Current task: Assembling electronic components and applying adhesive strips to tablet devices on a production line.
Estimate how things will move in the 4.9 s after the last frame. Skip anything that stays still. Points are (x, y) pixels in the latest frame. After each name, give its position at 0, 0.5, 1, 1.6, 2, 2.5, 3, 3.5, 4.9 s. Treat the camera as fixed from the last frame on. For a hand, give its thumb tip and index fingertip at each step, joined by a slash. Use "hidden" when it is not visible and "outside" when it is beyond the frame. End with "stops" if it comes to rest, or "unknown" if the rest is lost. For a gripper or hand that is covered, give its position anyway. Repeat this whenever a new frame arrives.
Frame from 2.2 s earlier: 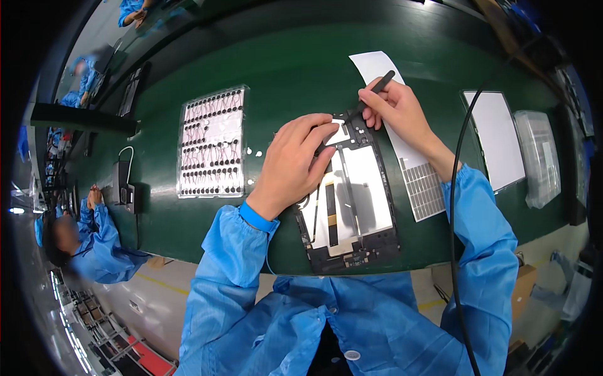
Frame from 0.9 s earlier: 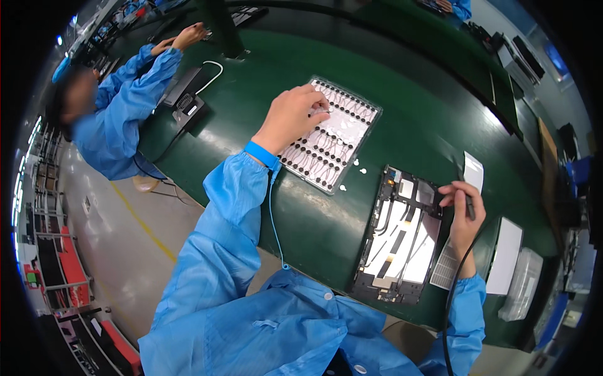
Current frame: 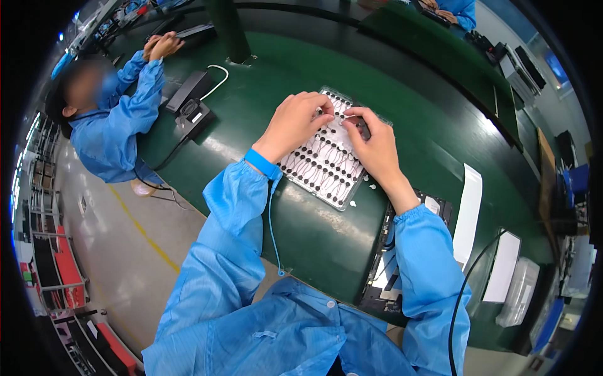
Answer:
black tweezers: (362, 126) (361, 127) (362, 125) (359, 130) (360, 128) (420, 152) (471, 226) (470, 218) (460, 209)
small round component with wires: (339, 115) (346, 120) (345, 119) (343, 128) (339, 120) (397, 143) (463, 220) (444, 218) (434, 212)
left hand: (329, 115)/(326, 111) (340, 118)/(339, 116) (338, 117)/(337, 117) (338, 123)/(337, 127) (331, 110)/(329, 112) (388, 142)/(390, 147) (457, 227)/(457, 219) (442, 217)/(443, 215) (429, 210)/(427, 204)
right hand: (346, 123)/(346, 113) (346, 122)/(347, 121) (347, 121)/(349, 118) (347, 131)/(349, 126) (349, 128)/(352, 121) (403, 147)/(408, 140) (462, 217)/(459, 216) (458, 219)/(462, 213) (440, 218)/(451, 209)

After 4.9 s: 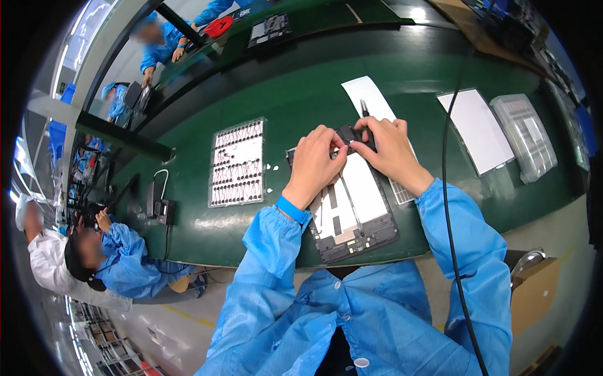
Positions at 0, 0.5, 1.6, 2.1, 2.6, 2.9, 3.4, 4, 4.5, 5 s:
black tweezers: (367, 122) (398, 146) hidden hidden hidden (395, 78) (414, 130) (414, 115) (407, 138) (412, 127)
open black tablet chassis: (347, 197) (343, 197) (204, 101) stops
open black tablet chassis: (269, 29) (269, 29) (274, 25) (289, 16) (355, 84) (363, 163) (337, 176) (334, 180) stops
left hand: (342, 148)/(336, 144) (317, 147)/(320, 144) (335, 182)/(346, 186) (334, 178)/(349, 187) (308, 134)/(342, 129) (325, 153)/(327, 127) (315, 175)/(293, 150) (390, 194)/(402, 178) (386, 193)/(402, 178) (386, 188)/(402, 167)
right hand: (356, 144)/(359, 129) (386, 170)/(388, 148) (293, 41)/(285, 29) (313, 20)/(301, 11) (382, 38)/(379, 30) (400, 104)/(393, 100) (413, 126)/(404, 120) (417, 110)/(407, 106) (398, 136)/(402, 140) (409, 117)/(409, 122)

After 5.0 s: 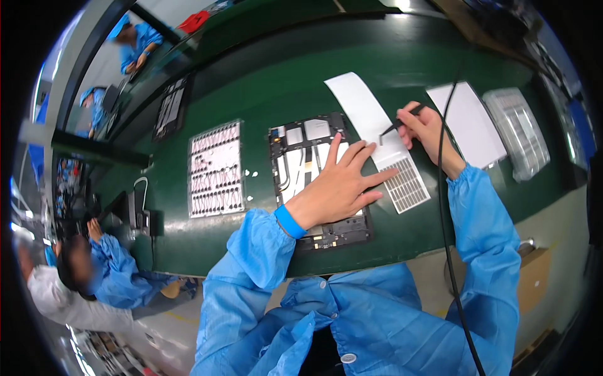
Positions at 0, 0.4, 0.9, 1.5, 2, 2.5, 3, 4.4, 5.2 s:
black tweezers: (400, 122) (368, 104) (321, 120) (315, 122) (414, 117) (418, 126) (416, 136) (431, 124) (360, 114)
open black tablet chassis: (318, 182) (327, 186) (329, 197) (333, 201) (328, 200) stops
long white sheet of adhesive strips: (382, 139) (382, 139) (382, 139) (382, 139) (382, 139) (387, 130) (385, 135) (379, 132) (358, 127)
left hand: (374, 189)/(391, 166) (297, 149)/(288, 123) (297, 176)/(282, 136) (294, 176)/(292, 159) (339, 176)/(342, 155) (388, 171)/(384, 138) (382, 156)/(376, 149) (388, 169)/(384, 135) (325, 161)/(318, 139)
right hand: (398, 112)/(398, 117) (364, 97)/(359, 104) (312, 114)/(317, 122) (305, 121)/(309, 124) (406, 117)/(399, 111) (401, 161)/(400, 131) (399, 157)/(407, 147) (426, 116)/(420, 121) (351, 110)/(352, 118)

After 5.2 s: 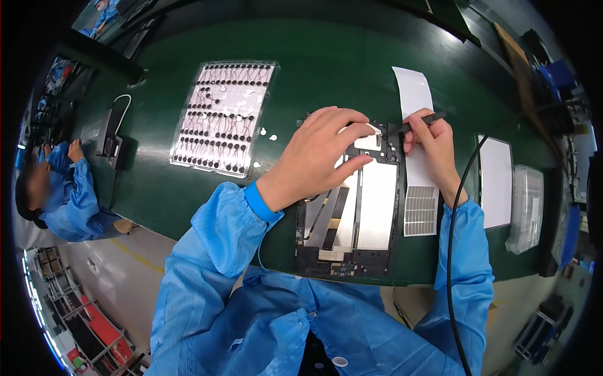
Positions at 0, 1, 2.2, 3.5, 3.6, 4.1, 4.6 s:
black tweezers: (415, 124) (440, 122) (253, 63) (236, 83) (237, 83) (234, 86) (292, 96)
small round component with wires: hidden hidden (224, 79) (221, 95) (222, 96) (219, 100) (228, 84)
left hand: (364, 158)/(368, 132) (375, 164)/(381, 149) (214, 85)/(213, 76) (215, 99)/(214, 95) (217, 99)/(215, 95) (218, 102)/(211, 99) (222, 98)/(221, 83)
right hand: (409, 115)/(403, 123) (428, 120)/(427, 110) (227, 76)/(236, 66) (223, 92)/(226, 91) (223, 94)/(227, 93) (224, 95)/(225, 95) (245, 83)/(245, 82)

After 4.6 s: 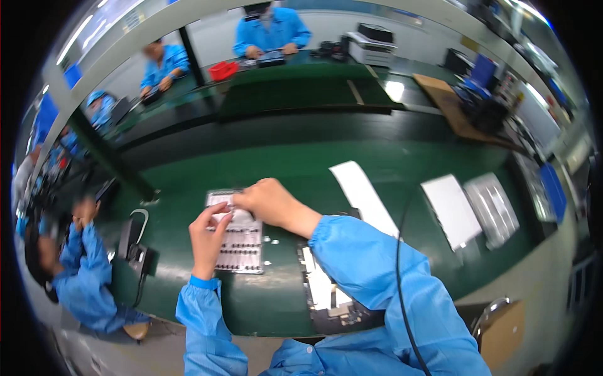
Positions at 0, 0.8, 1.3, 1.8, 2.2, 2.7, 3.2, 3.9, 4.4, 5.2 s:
black tweezers: (278, 209) (366, 212) (368, 209) (367, 211) (364, 210) (355, 207) (356, 206) hidden hidden hidden
open black tablet chassis: (334, 277) (334, 277) (334, 277) (334, 277) (334, 277) (334, 277) (334, 277) (310, 212) (241, 145) (215, 151)
open black tablet chassis: hidden hidden (350, 125) (350, 125) (350, 125) (350, 125) (350, 125) (350, 125) (350, 125) (246, 98)
small round component with wires: (232, 206) (345, 215) (350, 227) (351, 230) (348, 229) (346, 230) (346, 229) hidden hidden hidden
left hand: (229, 216)/(227, 205) (338, 219)/(337, 214) (348, 232)/(344, 230) (348, 234)/(343, 234) (346, 233)/(345, 229) (343, 233)/(338, 230) (344, 231)/(340, 228) (300, 227)/(300, 218) (334, 265)/(337, 261) (347, 286)/(349, 279)
right hand: (243, 204)/(244, 203) (347, 211)/(346, 217) (353, 222)/(363, 215) (353, 228)/(361, 219) (351, 227)/(359, 218) (347, 230)/(352, 214) (351, 231)/(356, 214) (366, 181)/(377, 171) (274, 120)/(278, 111) (288, 101)/(276, 97)

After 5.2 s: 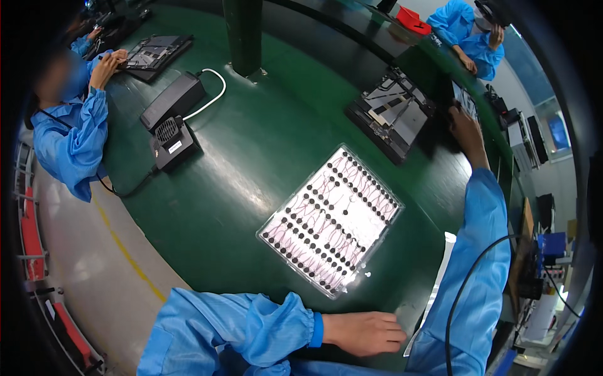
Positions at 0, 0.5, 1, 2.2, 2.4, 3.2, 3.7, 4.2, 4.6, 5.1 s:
black tweezers: hidden hidden hidden (449, 317) (448, 318) (456, 314) (425, 284) (422, 286) (420, 284) (449, 312)
open black tablet chassis: (464, 102) (517, 173) (406, 343) (398, 306) (398, 306) (380, 297) (382, 338) stops
left hand: (380, 349)/(387, 346) (391, 314)/(402, 316) (407, 285)/(411, 261) (411, 332)/(420, 328) (410, 333)/(420, 328) (406, 246)/(414, 235) (388, 277)/(401, 271) (381, 285)/(391, 284) (370, 286)/(384, 294) (398, 326)/(414, 327)
right hand: (457, 121)/(452, 105) (538, 183)/(535, 164) (465, 299)/(475, 294) (448, 315)/(443, 314) (446, 315)/(442, 315) (462, 310)/(455, 305) (425, 278)/(418, 278) (423, 280)/(416, 280) (417, 282)/(413, 280) (452, 308)/(447, 305)

